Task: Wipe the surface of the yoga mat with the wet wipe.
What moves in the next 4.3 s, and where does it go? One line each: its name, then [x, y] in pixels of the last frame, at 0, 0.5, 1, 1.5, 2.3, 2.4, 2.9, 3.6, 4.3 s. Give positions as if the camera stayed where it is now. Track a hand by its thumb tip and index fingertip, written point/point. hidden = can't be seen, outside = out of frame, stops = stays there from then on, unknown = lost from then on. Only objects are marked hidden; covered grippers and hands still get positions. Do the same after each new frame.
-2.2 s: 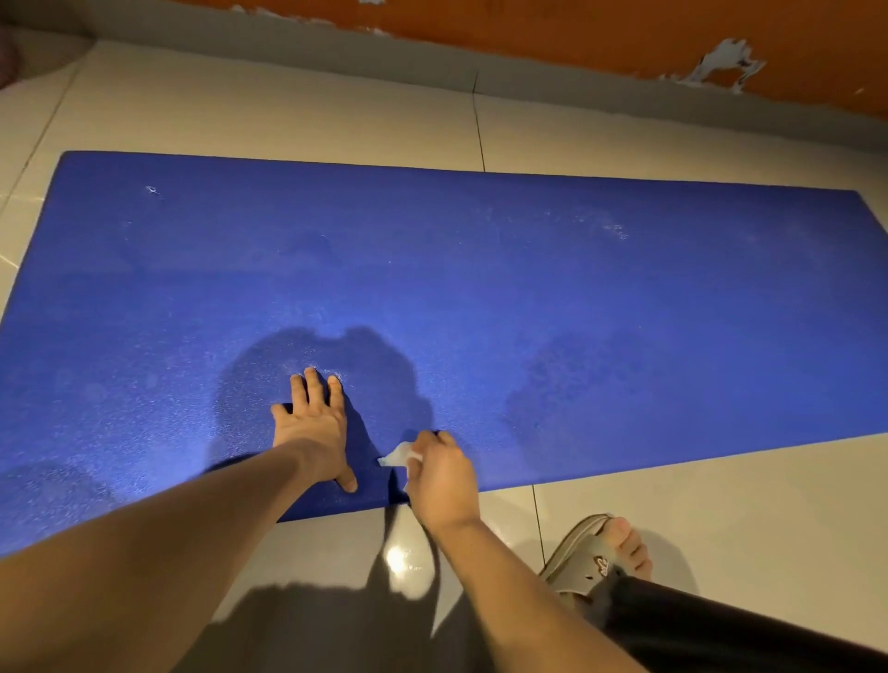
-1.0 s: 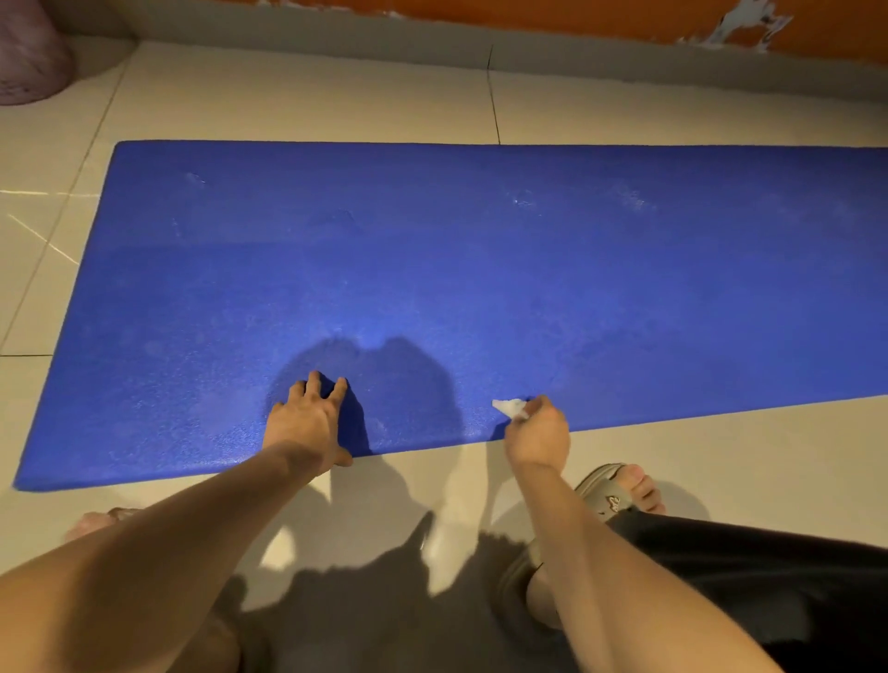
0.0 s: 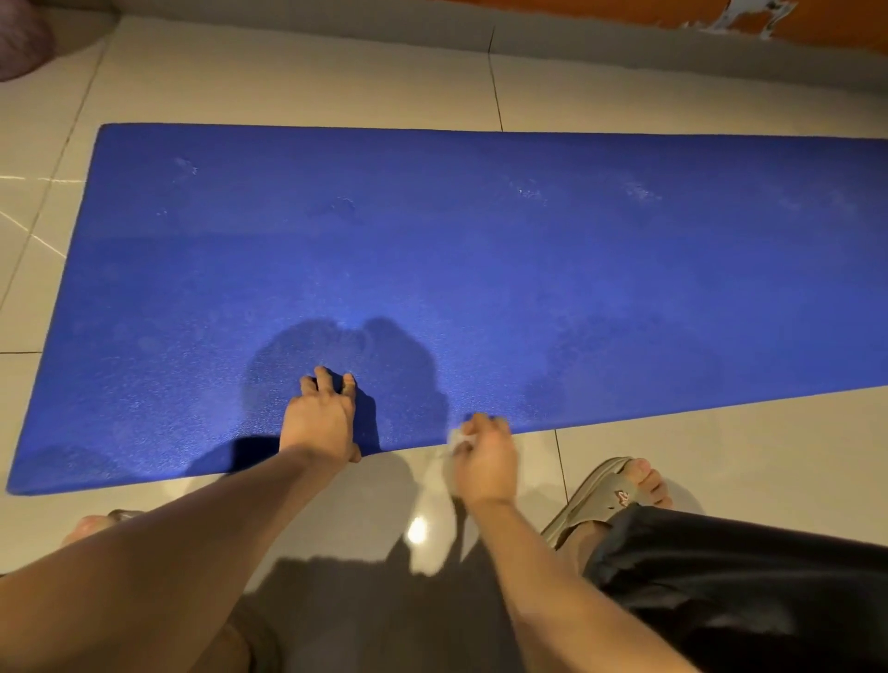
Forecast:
white wet wipe: [459, 438] [414, 445] [434, 425] [513, 420] [542, 427] [571, 417] [606, 409] [601, 396] [584, 393]
left hand: [355, 448]/[345, 368] [353, 445]/[345, 368] [377, 416]/[378, 384] [465, 432]/[438, 363] [463, 435]/[435, 368] [461, 434]/[434, 368] [622, 418]/[604, 401] [593, 404]/[603, 409] [585, 409]/[579, 403]
right hand: [472, 444]/[465, 430] [434, 443]/[427, 433] [454, 429]/[446, 419] [532, 426]/[528, 410] [565, 419]/[552, 418] [594, 409]/[582, 409] [630, 392]/[610, 388] [681, 393]/[655, 353] [690, 381]/[655, 346]

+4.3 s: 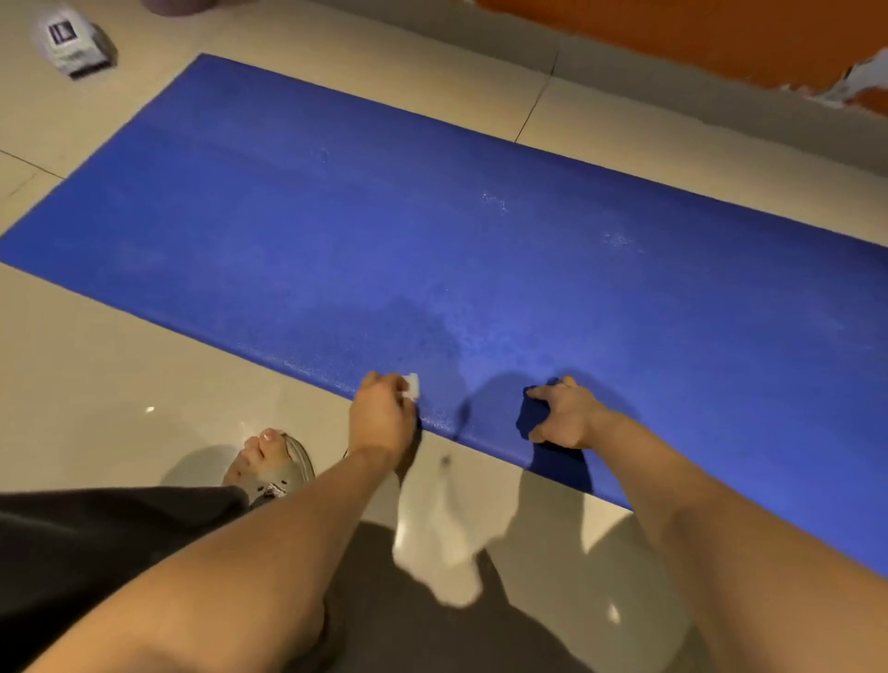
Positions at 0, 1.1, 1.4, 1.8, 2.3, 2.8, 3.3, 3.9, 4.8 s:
white wet wipe: [411, 386] [403, 359] [515, 401] [394, 354] [479, 359] [501, 367] [392, 320] [451, 322] [385, 293]
left hand: [399, 399]/[402, 394] [411, 372]/[409, 380] [502, 411]/[503, 406] [392, 359]/[382, 367] [462, 388]/[470, 380] [492, 377]/[496, 378] [385, 332]/[395, 334] [437, 334]/[444, 326] [373, 317]/[393, 312]
right hand: [535, 434]/[531, 387] [542, 431]/[554, 336] [539, 432]/[554, 334] [540, 433]/[554, 335] [539, 432]/[552, 333] [539, 432]/[553, 332] [539, 432]/[553, 331] [540, 431]/[553, 331] [562, 389]/[588, 299]

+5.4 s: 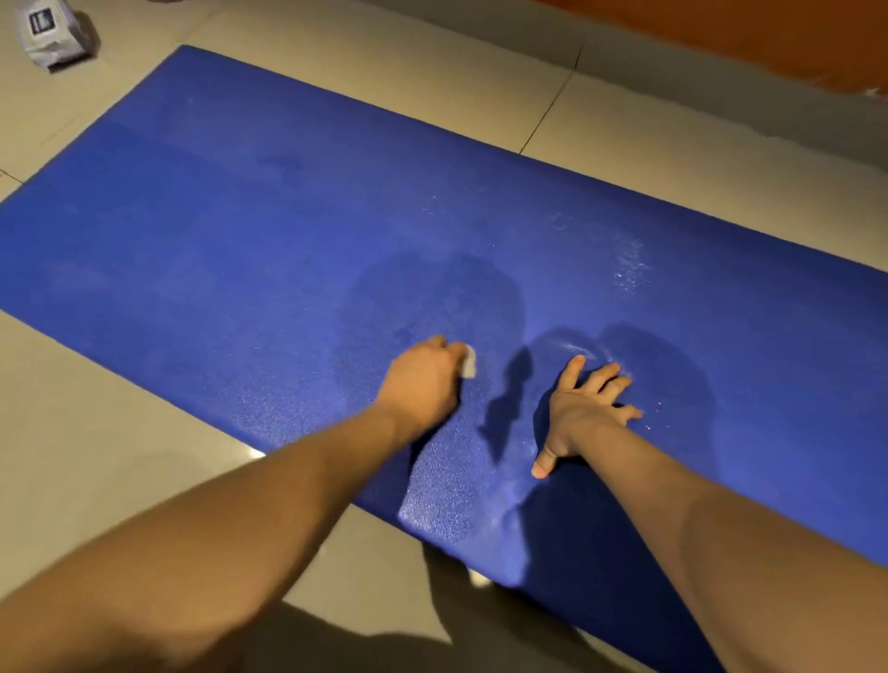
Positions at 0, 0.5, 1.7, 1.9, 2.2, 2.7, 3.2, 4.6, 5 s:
white wet wipe: [468, 361] [481, 347] [412, 289] [410, 287] [515, 328] [395, 256] [504, 282] [519, 300] [538, 301]
left hand: [441, 383]/[459, 372] [467, 361]/[474, 361] [399, 301]/[410, 303] [400, 293]/[398, 287] [502, 339]/[508, 344] [389, 258]/[388, 254] [487, 290]/[495, 287] [503, 311]/[506, 327] [540, 297]/[529, 298]
right hand: [530, 474]/[586, 357] [531, 474]/[583, 353] [532, 473]/[582, 351] [532, 474]/[583, 349] [530, 457]/[583, 352] [563, 363]/[591, 337] [566, 365]/[596, 338] [677, 388]/[699, 367] [671, 426]/[703, 408]

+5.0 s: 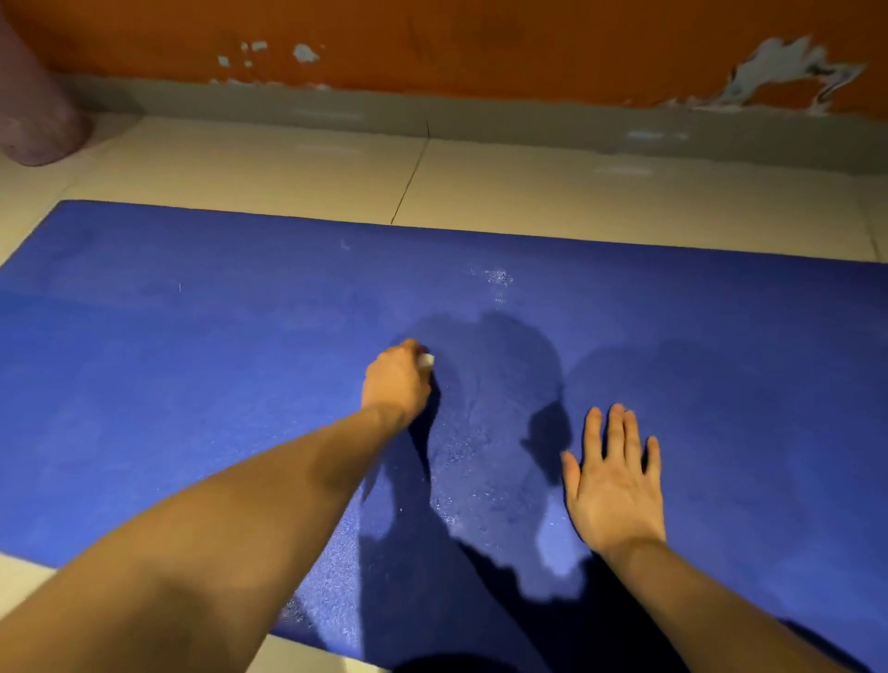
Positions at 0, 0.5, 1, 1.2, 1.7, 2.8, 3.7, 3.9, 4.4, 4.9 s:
white wet wipe: [426, 361] [483, 376] [408, 354] [488, 360] [428, 361] [461, 407] [526, 445] [507, 444] [455, 442] [396, 453]
left hand: [425, 357]/[418, 359] [469, 395]/[477, 401] [401, 355]/[398, 366] [479, 372]/[480, 387] [419, 365]/[417, 379] [466, 423]/[467, 434] [520, 466]/[523, 473] [491, 471]/[497, 469] [454, 466]/[460, 470] [394, 472]/[393, 469]
right hand: [574, 454]/[605, 424] [561, 506]/[592, 399] [561, 521]/[598, 402] [564, 524]/[600, 402] [559, 527]/[598, 401] [558, 527]/[595, 399] [558, 526]/[594, 397] [559, 528]/[594, 397] [557, 526]/[594, 397] [553, 523]/[595, 396]

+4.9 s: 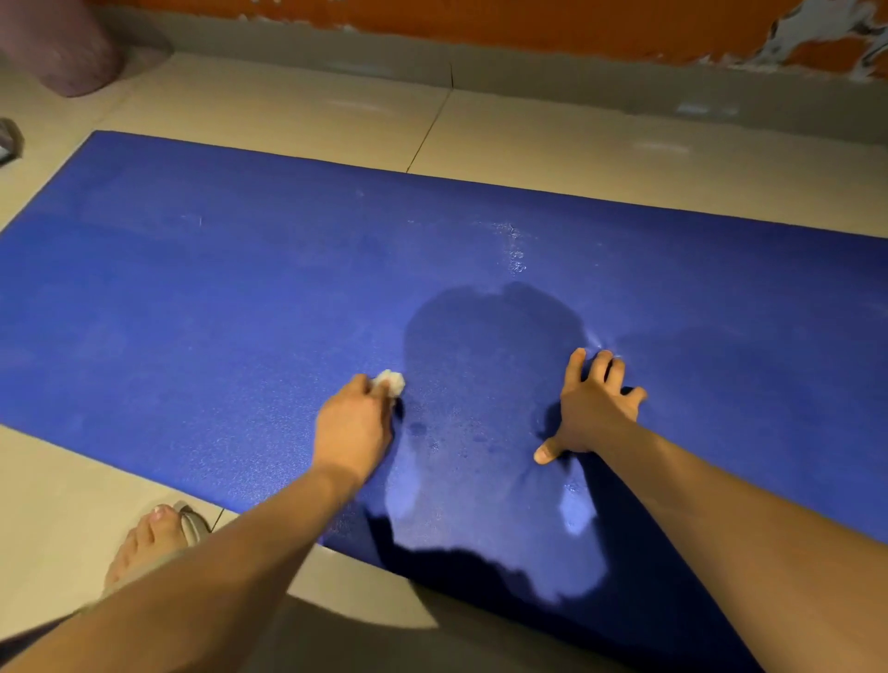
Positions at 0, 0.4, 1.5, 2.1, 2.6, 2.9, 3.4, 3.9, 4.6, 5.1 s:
white wet wipe: [390, 383] [480, 412] [481, 438] [520, 465] [367, 452] [519, 495] [380, 471] [482, 511] [504, 541] [409, 529]
left hand: [387, 400]/[386, 398] [471, 438]/[474, 432] [458, 461]/[471, 462] [504, 482]/[516, 475] [358, 468]/[370, 468] [497, 524]/[516, 515] [372, 493]/[380, 491] [459, 535]/[477, 523] [485, 568]/[498, 570] [405, 549]/[412, 546]
right hand: [529, 459]/[584, 348] [556, 496]/[608, 385] [568, 552]/[623, 419] [568, 552]/[622, 418] stops

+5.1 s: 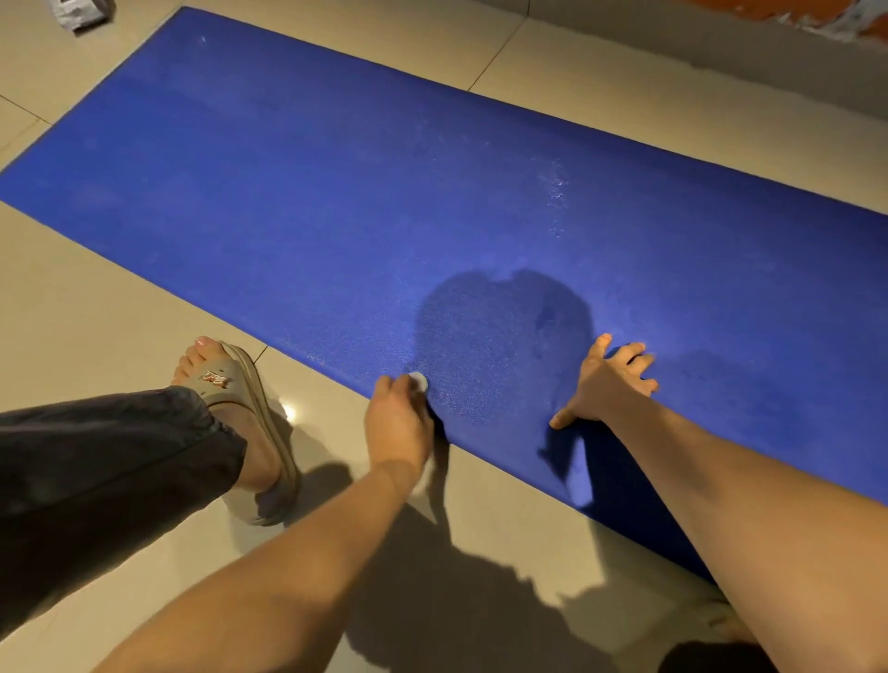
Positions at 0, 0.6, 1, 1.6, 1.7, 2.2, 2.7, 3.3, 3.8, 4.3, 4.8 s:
white wet wipe: [418, 382] [336, 366] [439, 415] [431, 417] [447, 421] [463, 425] [427, 406] [405, 384] [457, 418] [602, 499] [498, 437]
left hand: [412, 396]/[418, 396] [334, 380]/[335, 376] [428, 426]/[433, 424] [428, 430]/[431, 429] [442, 435]/[446, 434] [455, 439]/[459, 440] [422, 419]/[423, 415] [393, 395]/[396, 394] [443, 430]/[450, 421] [583, 509]/[596, 512] [489, 447]/[489, 446]
right hand: [544, 427]/[611, 332] [528, 453]/[568, 366] [520, 455]/[567, 365] [522, 454]/[569, 363] [524, 455]/[569, 362] [523, 454]/[568, 362] [523, 455]/[569, 364] [529, 454]/[567, 371] [598, 470]/[642, 430] [628, 523]/[660, 452] [663, 497]/[664, 450]

